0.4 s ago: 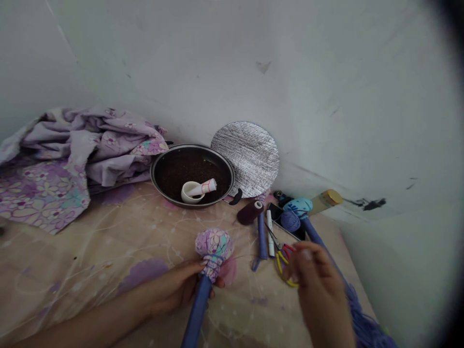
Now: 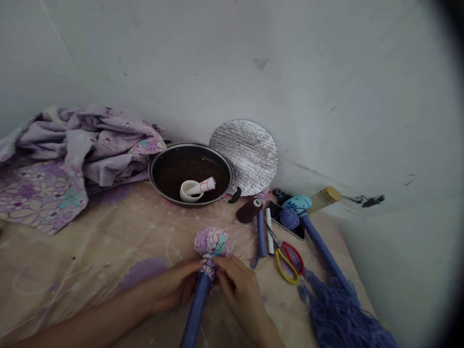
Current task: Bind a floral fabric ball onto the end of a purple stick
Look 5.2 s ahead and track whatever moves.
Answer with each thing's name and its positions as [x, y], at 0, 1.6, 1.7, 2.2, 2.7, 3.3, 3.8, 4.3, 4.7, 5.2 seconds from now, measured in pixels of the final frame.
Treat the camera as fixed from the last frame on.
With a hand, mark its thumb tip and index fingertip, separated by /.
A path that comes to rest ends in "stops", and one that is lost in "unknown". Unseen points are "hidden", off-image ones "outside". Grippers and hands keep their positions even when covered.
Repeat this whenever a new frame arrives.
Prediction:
right hand: [223, 273]/[210, 263] [224, 284]/[219, 282] [225, 282]/[219, 279] [229, 285]/[216, 286] [229, 285]/[216, 284] [228, 285]/[216, 287] [227, 286]/[215, 287] [225, 285]/[213, 287] [223, 292]/[212, 293] [226, 286]/[214, 290]

